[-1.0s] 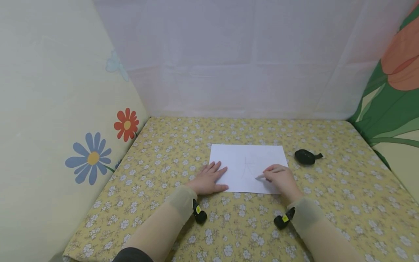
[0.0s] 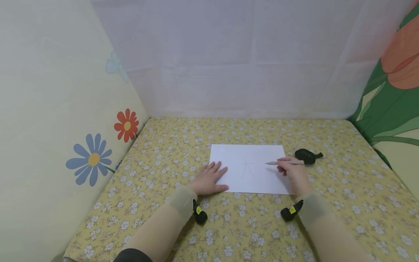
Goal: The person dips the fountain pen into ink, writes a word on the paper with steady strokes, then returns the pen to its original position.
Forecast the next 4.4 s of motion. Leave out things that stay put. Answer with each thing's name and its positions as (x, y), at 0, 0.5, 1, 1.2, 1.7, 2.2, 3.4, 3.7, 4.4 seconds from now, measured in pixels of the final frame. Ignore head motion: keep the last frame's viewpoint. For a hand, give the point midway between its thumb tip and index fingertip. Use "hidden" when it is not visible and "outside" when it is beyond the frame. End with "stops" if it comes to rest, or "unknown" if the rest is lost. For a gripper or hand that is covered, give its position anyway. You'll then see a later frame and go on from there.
silver fountain pen: (283, 163) (309, 160) (323, 160) (327, 160) (329, 161) (327, 161) (322, 162) stops
right hand: (271, 160) (292, 154) (313, 152) (318, 153) (323, 154) (323, 157) (317, 164) (316, 166) (315, 167)

